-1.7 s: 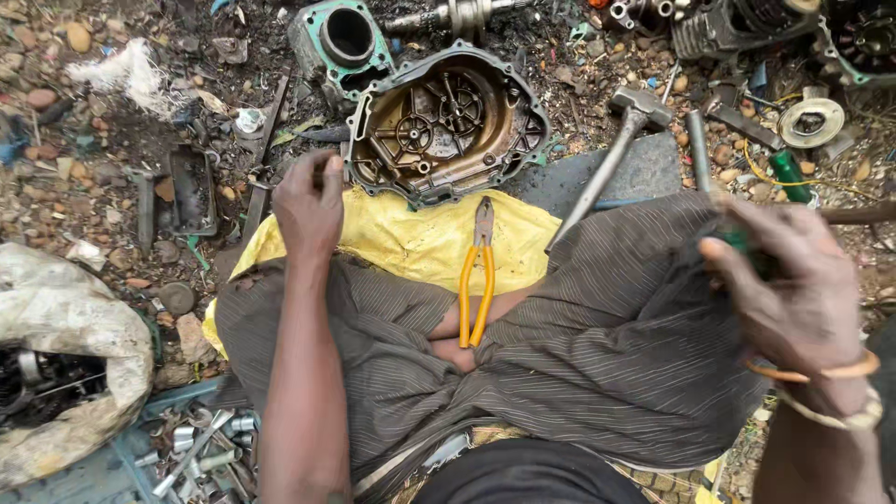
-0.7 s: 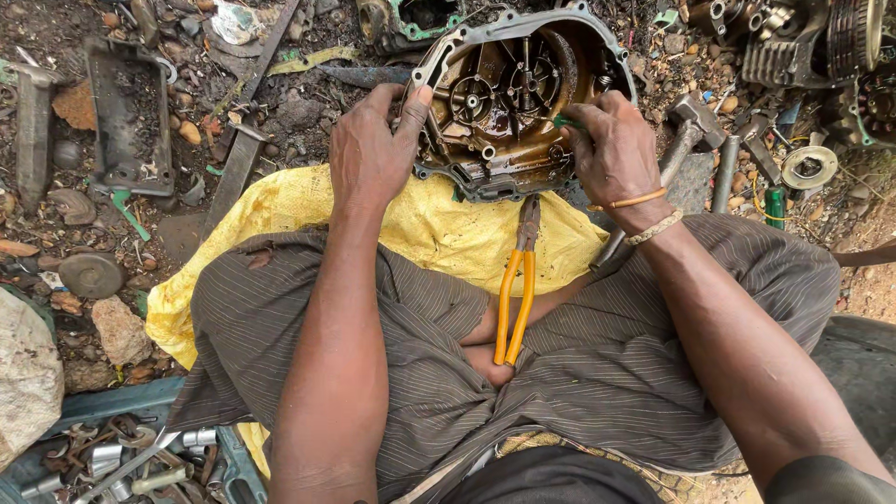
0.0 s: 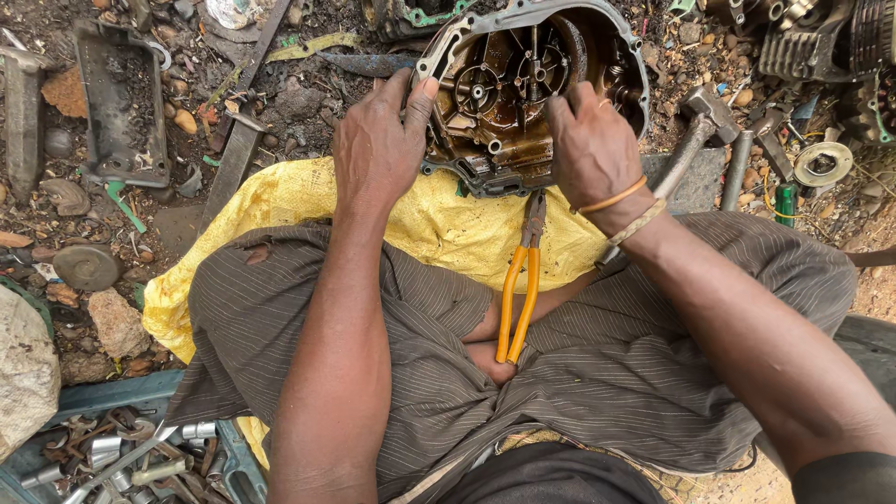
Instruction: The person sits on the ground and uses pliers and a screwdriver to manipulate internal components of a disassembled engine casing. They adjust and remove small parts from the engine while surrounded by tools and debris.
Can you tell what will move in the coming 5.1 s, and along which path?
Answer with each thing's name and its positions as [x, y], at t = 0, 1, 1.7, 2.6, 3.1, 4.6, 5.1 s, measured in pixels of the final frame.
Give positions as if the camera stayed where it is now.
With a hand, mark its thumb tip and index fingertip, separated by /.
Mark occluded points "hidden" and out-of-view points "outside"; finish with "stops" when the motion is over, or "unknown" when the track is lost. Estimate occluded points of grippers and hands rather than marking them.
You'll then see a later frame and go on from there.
green-handled screwdriver: hidden hidden [561, 135] hidden hidden [575, 68] [578, 73]
left hand: [431, 83]/[406, 75] [440, 101]/[416, 65] [451, 123]/[419, 90] [444, 115]/[417, 84] [445, 114]/[417, 80] [446, 102]/[422, 68] [443, 99]/[421, 63]
right hand: [566, 117]/[565, 113] [544, 121]/[560, 118] [549, 121]/[562, 131] [546, 121]/[553, 116] [541, 142]/[535, 125] [550, 79]/[573, 45] [569, 50]/[603, 27]

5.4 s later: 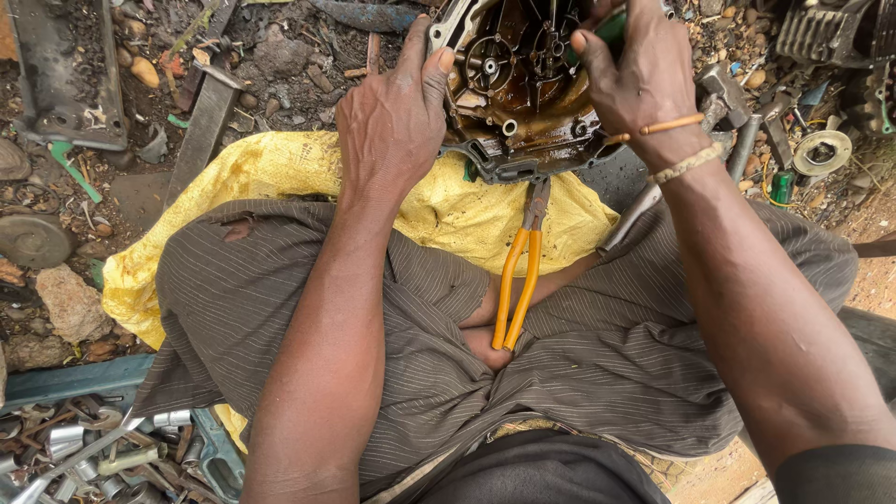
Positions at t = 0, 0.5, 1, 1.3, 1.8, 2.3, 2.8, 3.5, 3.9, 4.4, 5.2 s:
green-handled screwdriver: [596, 35] [593, 85] [591, 85] [595, 96] [558, 120] [552, 124] [567, 114] [590, 100] [582, 96] [561, 100] [567, 105]
right hand: [580, 31]/[608, 15] [592, 70]/[618, 70] [595, 70]/[616, 70] [577, 87]/[597, 100] [557, 130]/[570, 101] [553, 139]/[563, 108] [513, 144]/[540, 102] [596, 99]/[609, 93] [593, 93]/[603, 89] [561, 106]/[572, 99] [520, 160]/[538, 112]

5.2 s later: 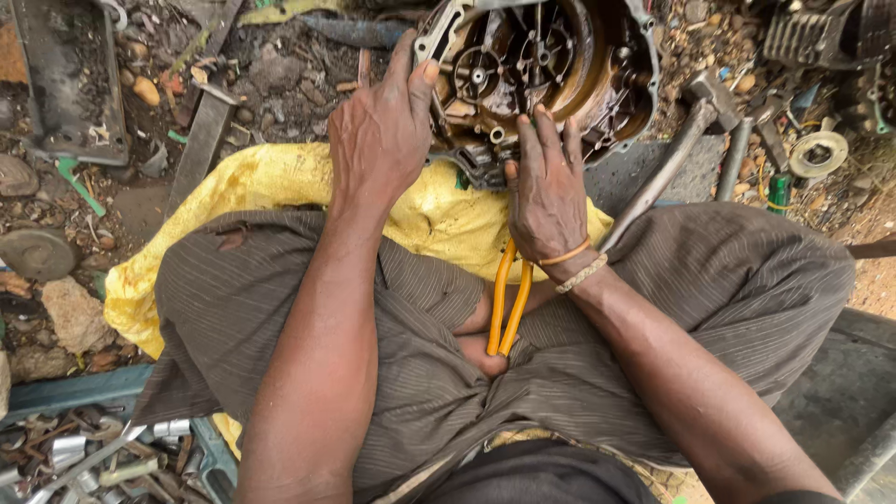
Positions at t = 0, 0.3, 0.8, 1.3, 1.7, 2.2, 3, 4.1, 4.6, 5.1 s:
green-handled screwdriver: [556, 112] [559, 114] [587, 93] [577, 95] [569, 96] [541, 139] [578, 87] [564, 52] [559, 57] [552, 34]
left hand: [429, 70]/[408, 35] [431, 68]/[409, 27] [429, 71]/[410, 34] [431, 71]/[410, 31] [433, 72]/[413, 30] [434, 72]/[414, 32] [439, 68]/[417, 25] stops
right hand: [512, 166]/[528, 120] [556, 121]/[572, 100] [602, 89]/[623, 80] [592, 90]/[613, 81] [579, 96]/[599, 85] [528, 133]/[540, 117] [593, 76]/[623, 66] [570, 44]/outside [564, 48]/[591, 2] [555, 36]/[566, 17]

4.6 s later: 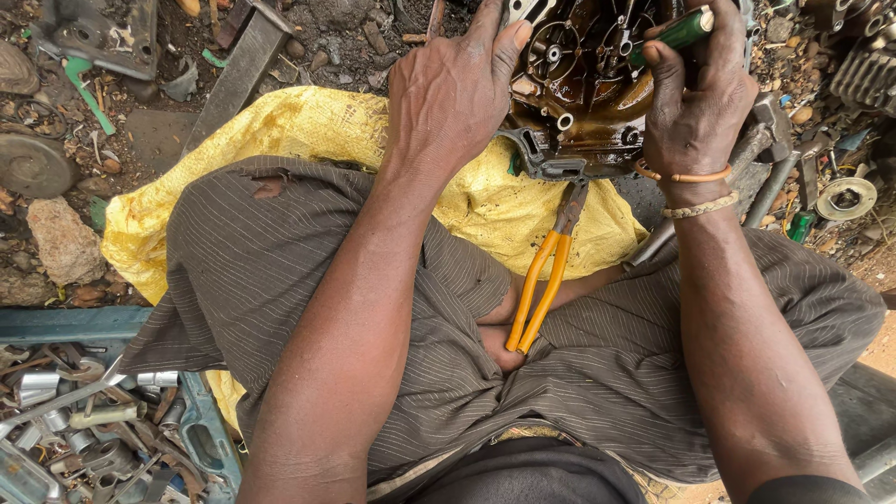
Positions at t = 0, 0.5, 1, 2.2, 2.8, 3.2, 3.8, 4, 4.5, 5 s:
green-handled screwdriver: [645, 52] [640, 24] [652, 47] [681, 72] [674, 79] [673, 81] [673, 61] [663, 63] [660, 77] [671, 71]
left hand: [516, 39]/outside [517, 39]/outside [520, 36]/outside [519, 32]/outside [514, 30]/outside [512, 32]/outside [510, 32]/[493, 7] [510, 36]/[491, 20] [512, 33]/outside [509, 34]/outside
right hand: [651, 43]/outside [642, 27]/[660, 9] [652, 37]/outside [673, 67]/[735, 45] [673, 63]/[726, 58] [671, 65]/[727, 54] [673, 49]/[703, 41] [666, 54]/[675, 53] [653, 61]/[683, 53] [674, 61]/[720, 54]

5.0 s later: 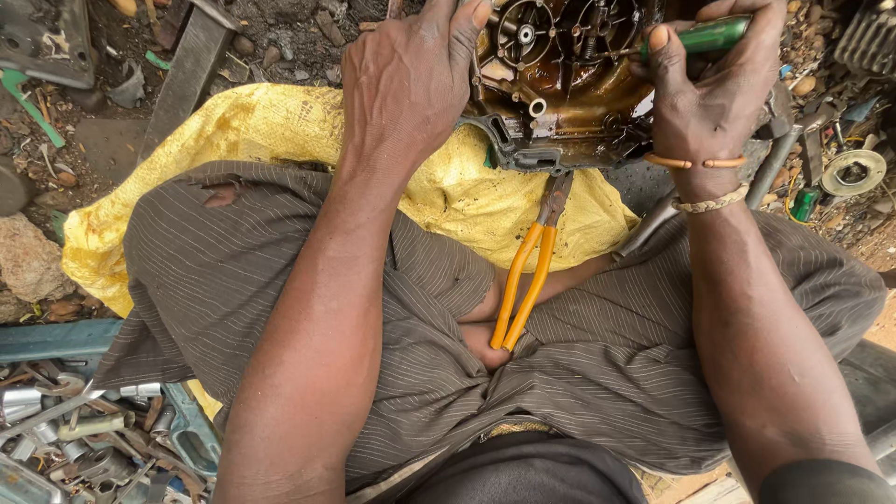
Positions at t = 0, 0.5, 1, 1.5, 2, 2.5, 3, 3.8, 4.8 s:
green-handled screwdriver: [655, 48] [656, 12] [666, 21] [642, 49] [651, 48] hidden hidden hidden [624, 104]
left hand: [476, 16]/outside [480, 17]/outside [484, 22]/outside [482, 18]/outside [486, 20]/outside [494, 38]/outside [490, 42]/outside [470, 28]/outside [465, 11]/outside
right hand: [658, 36]/[707, 26] [636, 12]/outside [637, 14]/outside [654, 25]/[679, 18] [632, 74]/[634, 48] [627, 87]/[625, 66] [620, 96]/[617, 81] [617, 102]/[623, 87] [600, 99]/[614, 78]

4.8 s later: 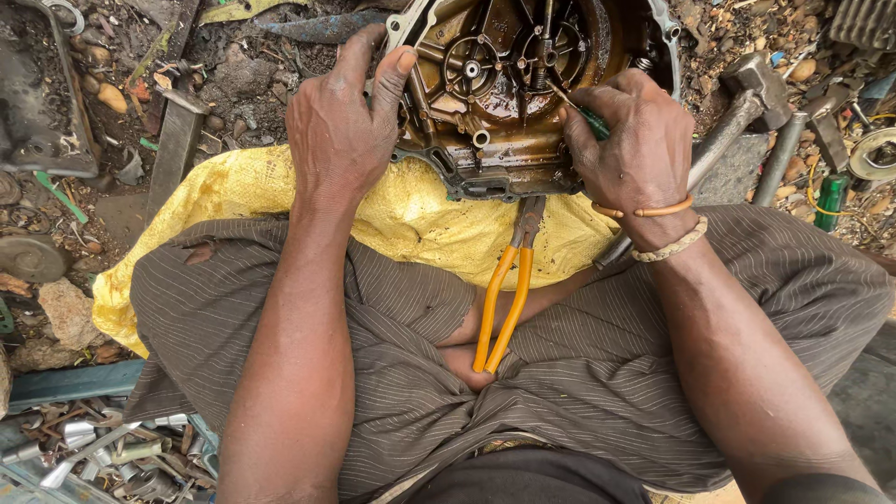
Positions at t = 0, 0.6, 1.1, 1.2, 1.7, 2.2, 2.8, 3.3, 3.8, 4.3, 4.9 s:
green-handled screwdriver: [589, 119] [577, 120] hidden hidden hidden hidden hidden [546, 145] [588, 120] [592, 112] hidden
left hand: [407, 60]/[383, 32] [403, 62]/[380, 50] [408, 68]/[388, 38] [409, 66]/[389, 38] [413, 60]/[394, 29] [423, 60]/[401, 20] [423, 62]/[400, 48] [425, 59]/[405, 59] [429, 58]/[410, 58] [427, 61]/[407, 50] [432, 63]/[406, 41]
right hand: [564, 117]/[576, 96] [555, 120]/[564, 98] [544, 115]/[553, 108] [541, 113]/[549, 106] [555, 113]/[556, 98] [564, 115]/[554, 94] [510, 93]/[566, 50] [530, 188]/[536, 156] [593, 120]/[602, 114] [595, 112]/[604, 107] [574, 115]/[569, 97]

